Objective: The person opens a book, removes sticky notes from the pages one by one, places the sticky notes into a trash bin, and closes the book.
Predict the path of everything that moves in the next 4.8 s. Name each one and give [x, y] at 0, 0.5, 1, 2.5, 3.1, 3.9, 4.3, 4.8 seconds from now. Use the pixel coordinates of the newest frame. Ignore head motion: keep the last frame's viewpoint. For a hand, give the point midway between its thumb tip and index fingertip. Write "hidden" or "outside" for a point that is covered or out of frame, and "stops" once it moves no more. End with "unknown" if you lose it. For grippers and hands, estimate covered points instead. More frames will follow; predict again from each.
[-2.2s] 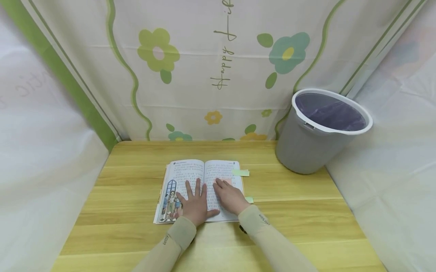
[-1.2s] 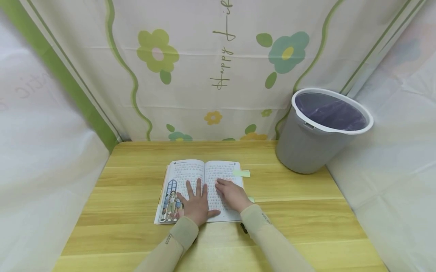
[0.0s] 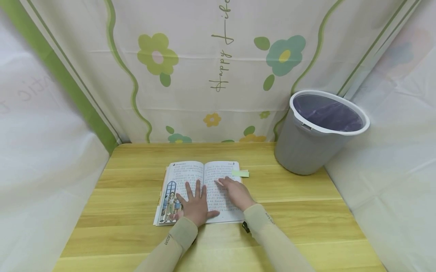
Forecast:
small pink sticky note: [219, 183] [222, 177] [232, 164] [320, 101] [324, 108] hidden hidden hidden
right hand: [221, 184] [227, 179] [238, 168] [330, 104] [336, 110] [334, 116] [335, 113] [334, 107]

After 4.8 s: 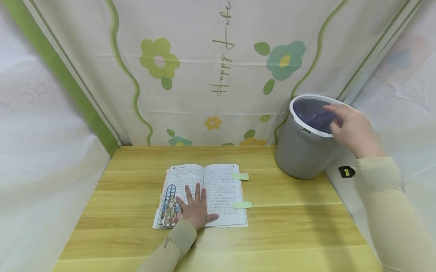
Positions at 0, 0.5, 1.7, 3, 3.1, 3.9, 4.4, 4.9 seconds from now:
right hand: [333, 112] [314, 133] [276, 194] [250, 214] [249, 215] [244, 214] stops

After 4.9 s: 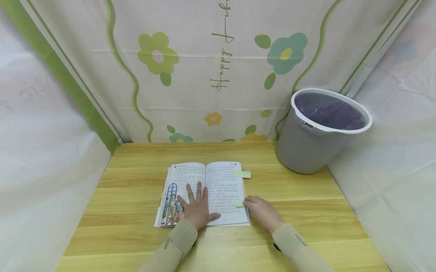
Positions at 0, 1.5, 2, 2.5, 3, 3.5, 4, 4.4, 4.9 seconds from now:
light green sticky strip: [242, 203] [242, 202] [245, 195] [254, 179] [284, 142] [319, 109] [326, 109] [324, 114] hidden
right hand: [247, 207] [249, 204] [253, 196] [265, 180] [298, 145] [335, 110] [340, 109] stops

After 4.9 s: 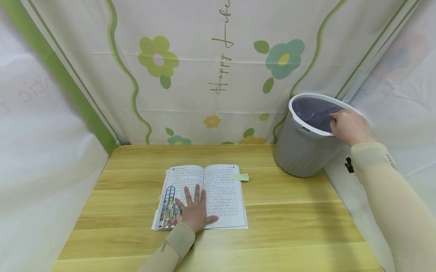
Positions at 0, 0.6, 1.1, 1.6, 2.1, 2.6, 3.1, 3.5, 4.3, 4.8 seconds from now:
right hand: [335, 117] [332, 109] [316, 117] [298, 133] [279, 153] [265, 168] [255, 185] [253, 187] [248, 181] [243, 179]

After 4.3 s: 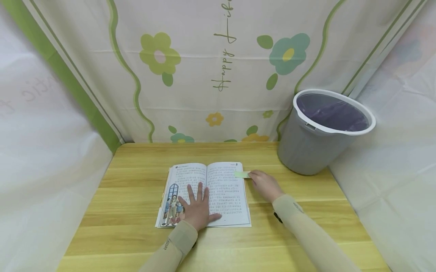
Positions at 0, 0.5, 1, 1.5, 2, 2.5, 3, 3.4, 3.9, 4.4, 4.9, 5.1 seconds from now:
light green sticky strip: [243, 175] [241, 174] [240, 174] [240, 174] [244, 166] [262, 142] [300, 114] [325, 109] [331, 111] hidden hidden hidden
right hand: [251, 179] [246, 177] [244, 177] [245, 176] [252, 167] [272, 146] [313, 118] [336, 112] [342, 115] [342, 116] [326, 129] [297, 152]

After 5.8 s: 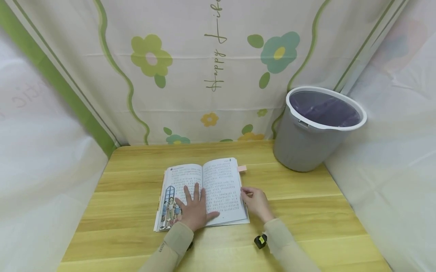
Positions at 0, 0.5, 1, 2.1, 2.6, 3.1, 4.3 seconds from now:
right hand: [241, 192] [240, 190] [242, 191] [214, 194] [196, 222] [199, 218] [223, 198]

